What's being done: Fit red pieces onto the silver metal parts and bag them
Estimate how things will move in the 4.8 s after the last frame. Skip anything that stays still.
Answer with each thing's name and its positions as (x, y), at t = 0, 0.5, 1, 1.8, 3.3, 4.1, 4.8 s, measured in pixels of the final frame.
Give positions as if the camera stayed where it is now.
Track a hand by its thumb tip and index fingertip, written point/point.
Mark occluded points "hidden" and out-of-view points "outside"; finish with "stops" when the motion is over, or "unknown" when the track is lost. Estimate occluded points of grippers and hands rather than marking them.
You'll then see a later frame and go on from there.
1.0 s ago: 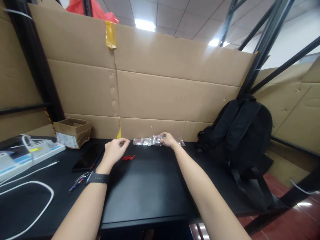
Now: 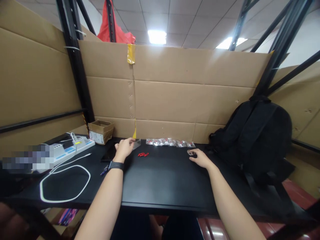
round silver metal disc: hidden (190, 153) (190, 152) (184, 149) (170, 153) stops
left hand: (133, 143)/(135, 141) (140, 150)/(140, 149) (139, 146)/(141, 146) (156, 152)/(156, 154) (167, 153)/(168, 154) stops

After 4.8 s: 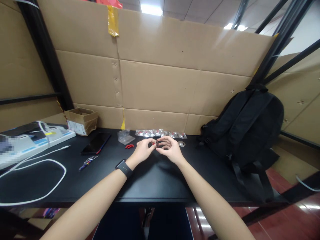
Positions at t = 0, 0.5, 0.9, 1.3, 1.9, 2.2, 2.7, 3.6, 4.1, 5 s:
round silver metal disc: (158, 143) (159, 142) (158, 143) (157, 145) (164, 140) (163, 148) (161, 150) stops
round silver metal disc: (182, 143) (182, 143) (182, 143) (182, 143) (182, 143) (182, 143) (182, 143) (181, 142) (179, 146) (157, 142)
small red plastic piece: (155, 144) (156, 143) (156, 143) (158, 145) (166, 141) (164, 145) (161, 147) (162, 146) (162, 146) hidden
left hand: (156, 145)/(157, 145) (156, 145)/(155, 142) (156, 145)/(155, 142) (157, 145)/(155, 140) (157, 151)/(159, 152) (154, 145)/(157, 144) (160, 152)/(161, 149) (137, 146)/(137, 147) (151, 143)/(151, 144) (159, 144)/(160, 144)
right hand: (157, 149)/(160, 140) (158, 148)/(161, 140) (158, 149)/(159, 142) (160, 145)/(159, 146) (166, 141)/(165, 143) (165, 143)/(164, 144) (164, 143)/(162, 145) (180, 145)/(180, 140) (179, 150)/(177, 144) (158, 149)/(158, 139)

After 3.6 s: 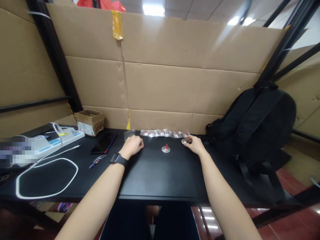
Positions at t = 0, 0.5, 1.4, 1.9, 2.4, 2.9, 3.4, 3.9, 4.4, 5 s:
round silver metal disc: (186, 141) (184, 146) (162, 142) (163, 142) (162, 143) (163, 142) (163, 142) (163, 142) (162, 143) (163, 145)
small red plastic piece: hidden (155, 142) (160, 142) (160, 143) (160, 142) (161, 142) (161, 142) (161, 142) (163, 143) (165, 146)
left hand: (143, 145)/(142, 147) (156, 143)/(156, 144) (164, 144)/(164, 143) (164, 144)/(164, 142) (163, 144)/(161, 139) (161, 144)/(159, 139) (163, 144)/(161, 142) (162, 142)/(163, 142) (164, 142)/(164, 145) (162, 139)/(163, 141)
right hand: (185, 144)/(184, 139) (184, 149)/(181, 144) (163, 148)/(163, 139) (164, 148)/(163, 140) (163, 149)/(163, 141) (163, 146)/(164, 141) (163, 147)/(164, 140) (163, 146)/(164, 140) (164, 145)/(163, 141) (166, 146)/(165, 147)

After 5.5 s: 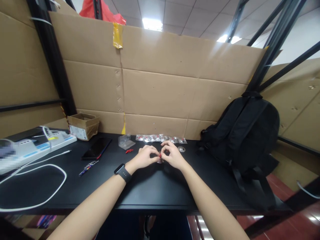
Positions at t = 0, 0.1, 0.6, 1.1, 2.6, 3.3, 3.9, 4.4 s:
round silver metal disc: (160, 156) (160, 156) (160, 156) (163, 156) (161, 150) (155, 158) stops
round silver metal disc: (160, 160) (160, 161) (161, 166) (171, 160) (173, 143) (167, 156) (171, 158) (170, 158)
small red plastic piece: (161, 156) (161, 157) (162, 162) (172, 158) (175, 143) (170, 155) (173, 156) (172, 156)
left hand: (160, 159)/(161, 159) (160, 159)/(161, 158) (132, 148)/(132, 146) (160, 155)/(166, 151) (160, 149)/(160, 150) (157, 152)/(154, 155) (121, 138)/(120, 135) (122, 145)/(120, 139)
right hand: (162, 155)/(162, 156) (162, 156)/(162, 156) (165, 163)/(163, 160) (174, 159)/(171, 159) (173, 145)/(172, 147) (172, 155)/(171, 157) (172, 152)/(174, 155) (173, 154)/(173, 156)

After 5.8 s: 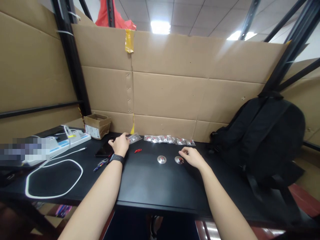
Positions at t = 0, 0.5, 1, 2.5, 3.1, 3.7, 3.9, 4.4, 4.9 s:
round silver metal disc: (162, 159) (162, 159) (162, 159) (163, 160) (163, 158) (166, 147) (166, 148) (167, 147) (183, 145)
round silver metal disc: (179, 160) (179, 160) (179, 160) (178, 160) (177, 155) (169, 147) (168, 148) (168, 147) (184, 145)
small red plastic piece: (162, 158) (162, 158) hidden hidden hidden (163, 146) hidden hidden hidden
small red plastic piece: (181, 158) (181, 158) (181, 158) (180, 158) (180, 153) (172, 145) (171, 147) (171, 149) (187, 146)
small clear plastic zip bag: (134, 139) (140, 137) (138, 136) (170, 150) stops
left hand: (129, 139)/(129, 136) (134, 134)/(135, 133) (131, 133)/(132, 134) (166, 150)/(168, 150) (163, 156)/(163, 159) (166, 147)/(165, 148) (165, 146)/(165, 147) (165, 146)/(165, 147) (170, 164)/(174, 157)
right hand: (180, 152)/(181, 155) (177, 152)/(176, 152) (143, 141)/(145, 132) (181, 162)/(179, 160) (180, 154)/(179, 155) (170, 148)/(170, 147) (170, 148)/(168, 142) (167, 155)/(167, 142) (181, 150)/(181, 142)

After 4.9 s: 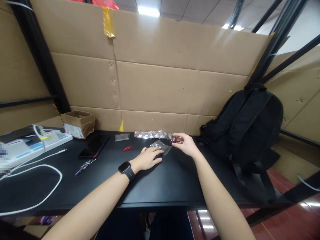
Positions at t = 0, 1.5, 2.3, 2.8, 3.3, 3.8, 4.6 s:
round silver metal disc: (174, 139) (164, 149) hidden hidden hidden hidden hidden
round silver metal disc: (175, 139) (166, 149) hidden hidden hidden hidden hidden
left hand: (162, 159)/(165, 152) (162, 161)/(167, 157) (157, 162)/(163, 159) (151, 152)/(156, 148) (155, 147)/(154, 149) (152, 149)/(155, 148) (154, 154)/(157, 151)
right hand: (172, 144)/(172, 136) (163, 152)/(167, 149) (162, 149)/(163, 144) (169, 146)/(166, 144) (166, 147)/(166, 148) (165, 151)/(160, 148) (159, 155)/(156, 151)

